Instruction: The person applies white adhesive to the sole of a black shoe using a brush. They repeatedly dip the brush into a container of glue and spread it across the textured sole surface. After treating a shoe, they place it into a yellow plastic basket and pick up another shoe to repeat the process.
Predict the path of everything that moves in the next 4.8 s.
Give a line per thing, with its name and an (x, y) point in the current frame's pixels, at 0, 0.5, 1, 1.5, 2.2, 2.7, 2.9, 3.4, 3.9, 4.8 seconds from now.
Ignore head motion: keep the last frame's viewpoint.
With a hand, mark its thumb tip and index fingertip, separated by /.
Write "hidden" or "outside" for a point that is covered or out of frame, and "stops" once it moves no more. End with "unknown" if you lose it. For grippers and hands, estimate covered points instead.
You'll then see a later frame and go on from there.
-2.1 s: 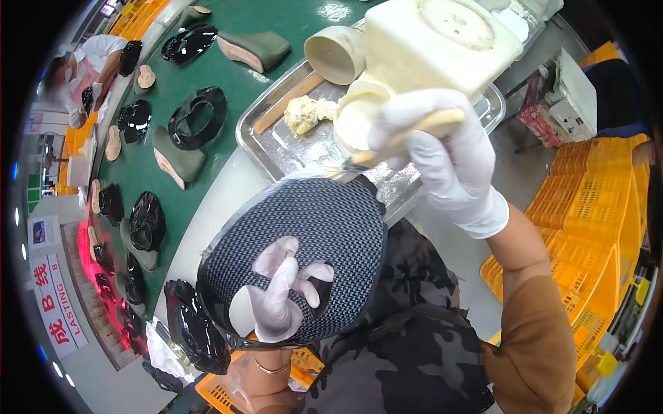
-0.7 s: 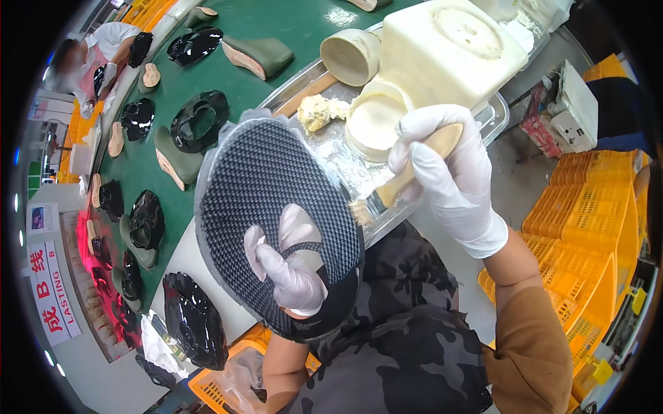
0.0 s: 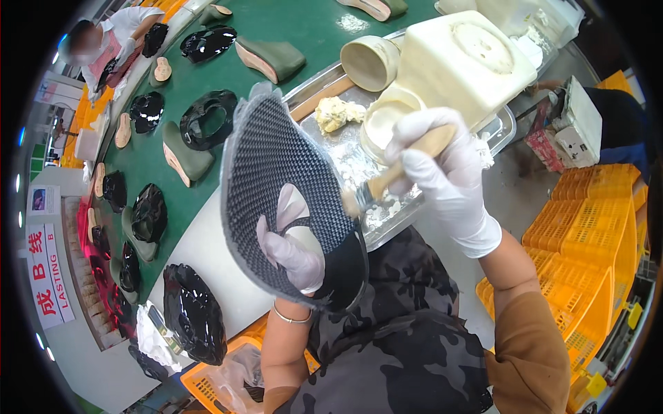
wooden-handled glue brush: (399, 169) (390, 206) (321, 248) (326, 220) (363, 251) (367, 247) (397, 255) (410, 209) (424, 53) (423, 71)
black patent mesh-lined shoe upper: (290, 207) (300, 208) (196, 192) (187, 201) (236, 310) (264, 313) (266, 316) (246, 281) (226, 137) (249, 74)
left hand: (267, 236)/(261, 205) (275, 214)/(248, 204) (194, 223)/(175, 201) (226, 221)/(226, 176) (290, 276)/(240, 231) (245, 255)/(263, 203) (234, 240)/(266, 205) (283, 263)/(241, 223) (218, 160)/(234, 153) (269, 170)/(263, 155)
right hand: (408, 145)/(408, 125) (378, 214)/(381, 186) (330, 258)/(302, 231) (345, 234)/(315, 229) (335, 271)/(322, 246) (351, 259)/(361, 237) (413, 257)/(409, 213) (417, 210)/(422, 175) (421, 22)/(418, 26) (432, 47)/(422, 39)

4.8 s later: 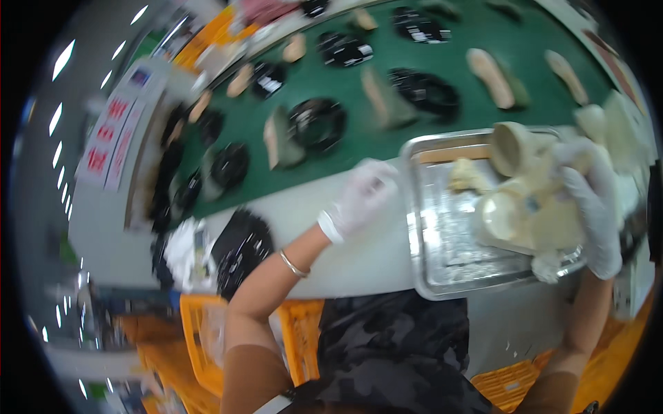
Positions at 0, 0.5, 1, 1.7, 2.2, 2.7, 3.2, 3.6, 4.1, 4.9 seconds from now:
wooden-handled glue brush: (549, 186) (550, 188) (546, 182) (518, 237) (507, 238) (530, 246) (532, 245) (516, 264) (517, 244) (518, 258)
black patent mesh-lined shoe upper: hidden hidden hidden (203, 252) (376, 282) (432, 285) (432, 284) (423, 272) (412, 285) (419, 269)
left hand: (391, 189)/(393, 174) (227, 288)/(224, 268) (232, 285)/(222, 262) (217, 253)/(217, 234) (335, 266)/(354, 247) (418, 277)/(431, 273) (418, 274)/(422, 273) (373, 260)/(399, 247) (372, 291)/(382, 251) (380, 265)/(371, 233)
right hand: (564, 172)/(561, 160) (571, 158)/(568, 156) (551, 161)/(548, 157) (508, 240)/(514, 230) (506, 243)/(509, 230) (515, 258)/(516, 212) (516, 250)/(518, 228) (527, 268)/(527, 252) (538, 241)/(538, 226) (535, 250)/(546, 239)

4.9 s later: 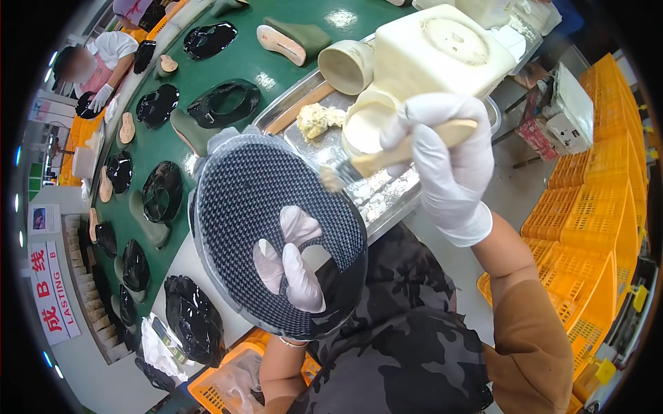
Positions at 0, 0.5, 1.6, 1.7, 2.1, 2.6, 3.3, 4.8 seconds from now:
wooden-handled glue brush: (399, 153) (374, 171) (398, 221) (411, 208) (412, 42) (412, 50) (402, 46) (391, 65)
black patent mesh-lined shoe upper: (280, 234) (282, 215) (243, 275) (245, 268) (230, 151) (303, 23) (276, 51) (276, 51)
left hand: (290, 250)/(258, 226) (257, 237)/(262, 197) (269, 253)/(244, 261) (264, 247)/(234, 229) (205, 154)/(204, 132) (289, 21)/(282, 7) (238, 104)/(233, 84) (172, 365)/(160, 361)
right hand: (412, 131)/(418, 113) (368, 170)/(374, 134) (399, 228)/(407, 194) (410, 214)/(421, 178) (404, 19)/(402, 20) (398, 48)/(400, 42) (390, 40)/(390, 38) (383, 34)/(386, 36)

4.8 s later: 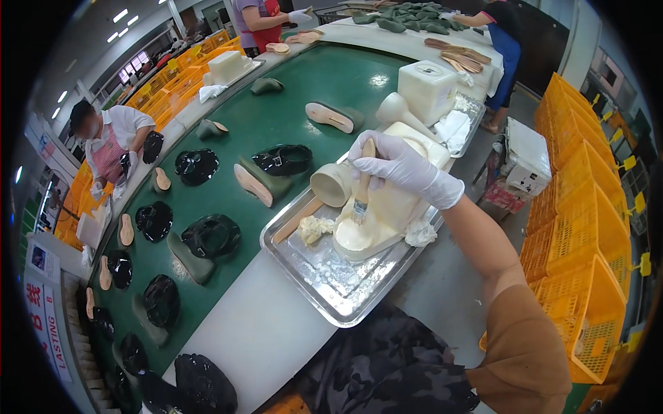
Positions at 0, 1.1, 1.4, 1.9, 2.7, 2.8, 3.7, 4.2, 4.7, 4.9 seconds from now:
wooden-handled glue brush: (364, 181) (387, 226) (381, 275) (374, 254) (388, 255) (392, 254) (383, 269) (377, 285) (385, 330) (383, 320)
black patent mesh-lined shoe upper: (164, 393) (328, 322) (346, 328) (342, 326) (302, 309) (299, 307) (297, 300) (300, 295) (253, 326) (257, 326)
left hand: outside (308, 320)/(322, 310) (328, 309)/(350, 308) (334, 316)/(330, 309) (267, 318)/(292, 302) (265, 321)/(286, 301) (292, 350)/(270, 294) (300, 330)/(269, 294) (299, 348)/(241, 315) (300, 347)/(253, 318)
right hand: (357, 162)/(359, 162) (381, 216)/(369, 209) (340, 265)/(329, 247) (351, 247)/(350, 236) (393, 234)/(384, 229) (395, 233)/(387, 227) (375, 242)/(371, 233) (355, 277)/(353, 253) (367, 294)/(361, 272) (359, 303)/(360, 277)

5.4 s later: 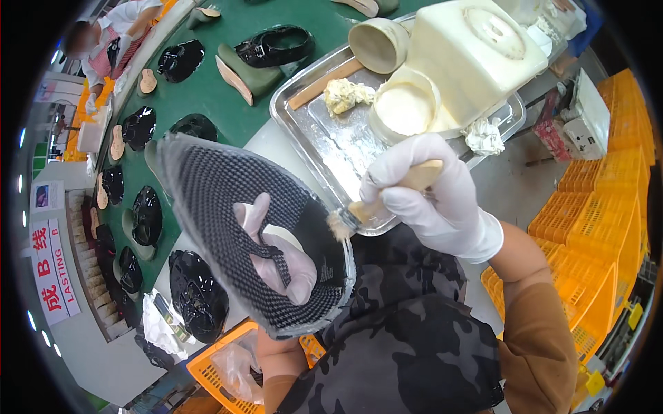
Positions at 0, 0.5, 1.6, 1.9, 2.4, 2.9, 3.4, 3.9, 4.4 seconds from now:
wooden-handled glue brush: (385, 199) (427, 128) (385, 211) hidden hidden hidden hidden hidden hidden
black patent mesh-lined shoe upper: (259, 236) (232, 213) (258, 4) (252, 31) outside outside outside stops
left hand: (295, 283)/(235, 234) (208, 254)/(206, 219) outside (245, 11)/outside outside outside outside outside outside
right hand: (380, 199)/(384, 170) (454, 145)/(458, 130) (483, 180)/(482, 170) (485, 211)/(483, 202) (522, 201)/(520, 199) (542, 216)/(541, 217) (573, 200)/(570, 204) (597, 122)/(595, 127) (571, 4)/(570, 3)

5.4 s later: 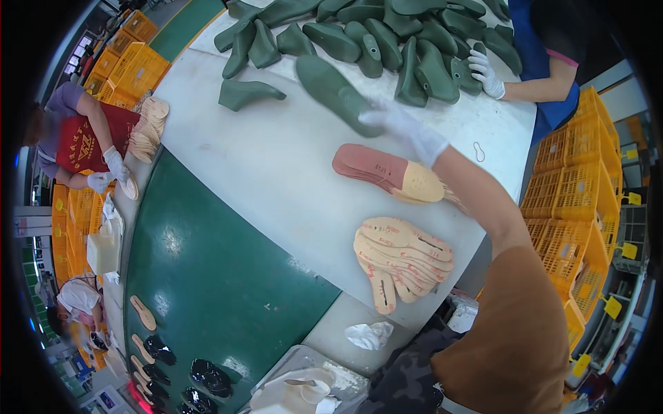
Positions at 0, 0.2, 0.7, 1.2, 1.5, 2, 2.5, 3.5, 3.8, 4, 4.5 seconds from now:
green shoe last: (337, 95) (292, 125) (318, 115) hidden hidden hidden hidden hidden hidden hidden hidden
left hand: (263, 395)/(261, 392) (267, 398)/(265, 396) outside outside outside outside outside outside outside outside outside
right hand: (360, 112)/(356, 99) (357, 153)/(334, 127) (363, 88)/(373, 67) outside outside outside outside outside outside outside outside

